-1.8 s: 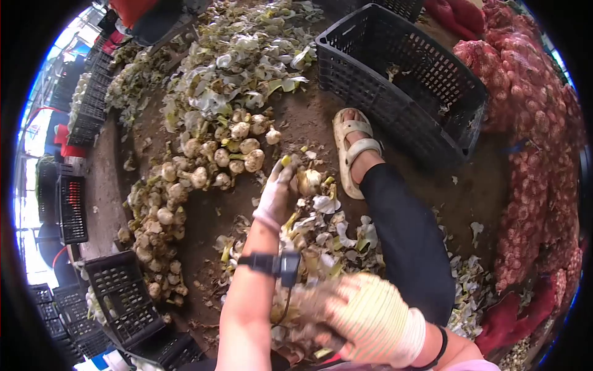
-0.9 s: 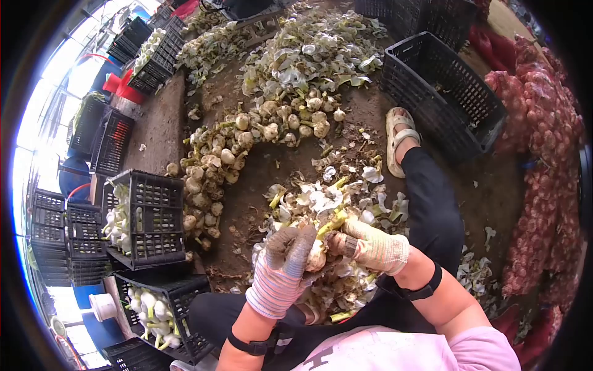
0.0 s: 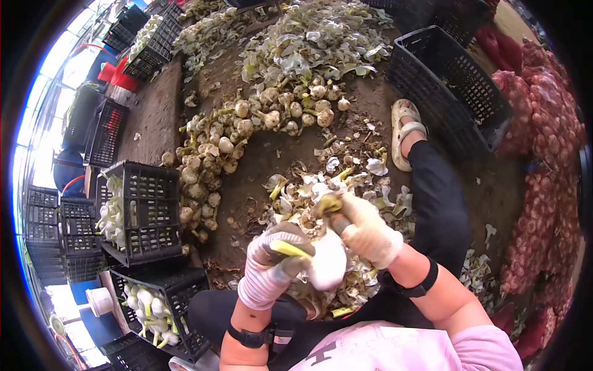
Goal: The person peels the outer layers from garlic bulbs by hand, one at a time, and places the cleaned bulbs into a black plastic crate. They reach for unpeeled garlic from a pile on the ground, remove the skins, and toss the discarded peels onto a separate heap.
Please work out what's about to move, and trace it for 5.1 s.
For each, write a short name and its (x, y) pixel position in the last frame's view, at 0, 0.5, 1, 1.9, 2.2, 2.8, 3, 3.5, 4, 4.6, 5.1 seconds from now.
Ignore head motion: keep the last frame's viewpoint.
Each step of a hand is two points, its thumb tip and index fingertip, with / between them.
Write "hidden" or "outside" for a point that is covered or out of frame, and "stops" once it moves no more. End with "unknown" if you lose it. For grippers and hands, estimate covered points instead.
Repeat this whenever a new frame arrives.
garlic bulb: (324, 261) (238, 236) (125, 301) hidden hidden hidden hidden hidden hidden hidden hidden
garlic bulb: (325, 118) (325, 118) (325, 118) (339, 129) (336, 219) (303, 259) (299, 256) (301, 258) (262, 274) (281, 234) (274, 265)
left hand: (311, 262)/(309, 250) (210, 233)/(226, 227) (123, 304)/(126, 302) (338, 125)/(332, 123) (361, 243)/(338, 188) (334, 274)/(297, 236) (324, 259)/(292, 229) (323, 272)/(294, 222) (224, 253)/(261, 215) (268, 241)/(270, 215) (260, 248)/(247, 236)
right hand: (332, 219)/(320, 212) (330, 241)/(321, 231) (334, 265)/(330, 254) (386, 214)/(374, 185) (365, 202)/(348, 213) (333, 249)/(315, 244) (332, 234)/(308, 220) (323, 257)/(301, 251) (349, 218)/(331, 217) (322, 230)/(310, 213) (350, 191)/(343, 180)

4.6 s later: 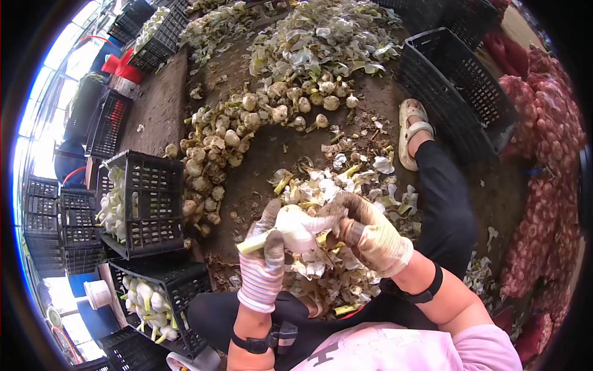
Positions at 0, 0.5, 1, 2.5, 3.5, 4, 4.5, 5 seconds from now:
garlic bulb: (293, 228) (281, 261) (142, 304) hidden hidden hidden hidden hidden
garlic bulb: (321, 122) (321, 122) (321, 122) (317, 245) (294, 257) (300, 250) (265, 238) (274, 234)
left hand: (280, 235)/(280, 209) (267, 243)/(255, 230) (122, 295)/(127, 283) (364, 263)/(332, 233) (267, 230)/(307, 211) (293, 232)/(316, 224) (233, 221)/(259, 197) (247, 224)/(266, 204)
right hand: (337, 224)/(323, 207) (364, 186)/(357, 175) (333, 263)/(323, 252) (351, 227)/(337, 235) (338, 265)/(315, 260) (347, 251)/(318, 233) (343, 260)/(331, 228) (324, 274)/(304, 266)

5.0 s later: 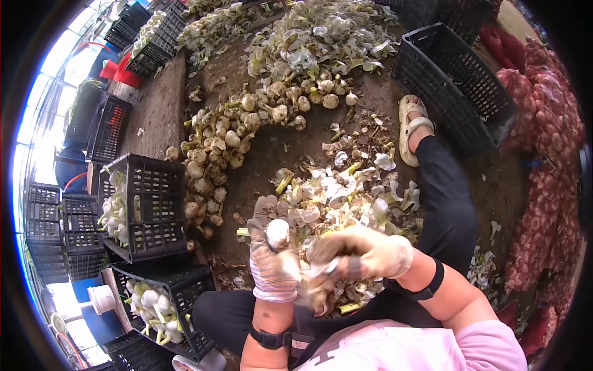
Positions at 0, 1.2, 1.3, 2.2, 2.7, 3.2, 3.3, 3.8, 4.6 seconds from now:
garlic bulb: (277, 233) (311, 237) (326, 243) hidden hidden hidden hidden hidden hidden
garlic bulb: (299, 122) (299, 122) (299, 122) (299, 122) (304, 124) (332, 252) (330, 260) (317, 265) (305, 246)
left hand: (250, 223)/(269, 203) (304, 245)/(301, 210) (332, 258)/(320, 220) (293, 127)/(292, 120) (302, 124)/(298, 116) (343, 264)/(334, 239) (340, 271)/(336, 253) (347, 291)/(305, 244) (259, 223)/(307, 214)
right hand: (329, 271)/(309, 263) (321, 213)/(314, 201) (325, 199)/(316, 191) (346, 244)/(331, 225) (353, 198)/(348, 186) (349, 215)/(329, 229) (344, 225)/(328, 244) (351, 271)/(319, 252) (347, 265)/(324, 258)

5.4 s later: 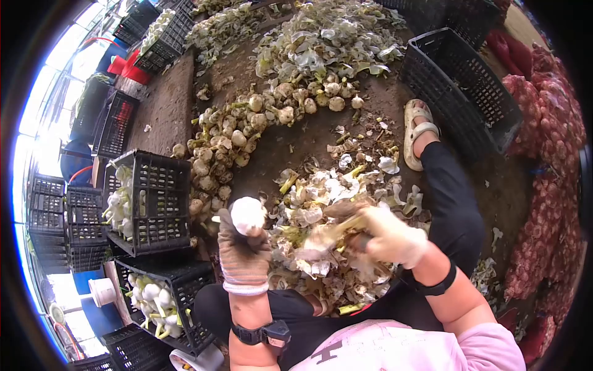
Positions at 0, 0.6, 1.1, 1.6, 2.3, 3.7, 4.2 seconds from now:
garlic bulb: (247, 214) (285, 212) (313, 229) (316, 235) (297, 231) hidden hidden
garlic bulb: (285, 115) (285, 115) (285, 115) (285, 115) (285, 115) (293, 118) (350, 228)
left hand: (218, 212)/(236, 205) (256, 212)/(276, 207) (307, 236)/(296, 205) (312, 233)/(300, 217) (276, 234)/(278, 210) (291, 113)/(288, 106) (365, 241)/(363, 197)
right hand: (353, 255)/(338, 228) (339, 230)/(328, 219) (344, 223)/(323, 213) (341, 255)/(337, 239) (347, 221)/(334, 197) (389, 184)/(383, 173) (376, 192)/(355, 189)

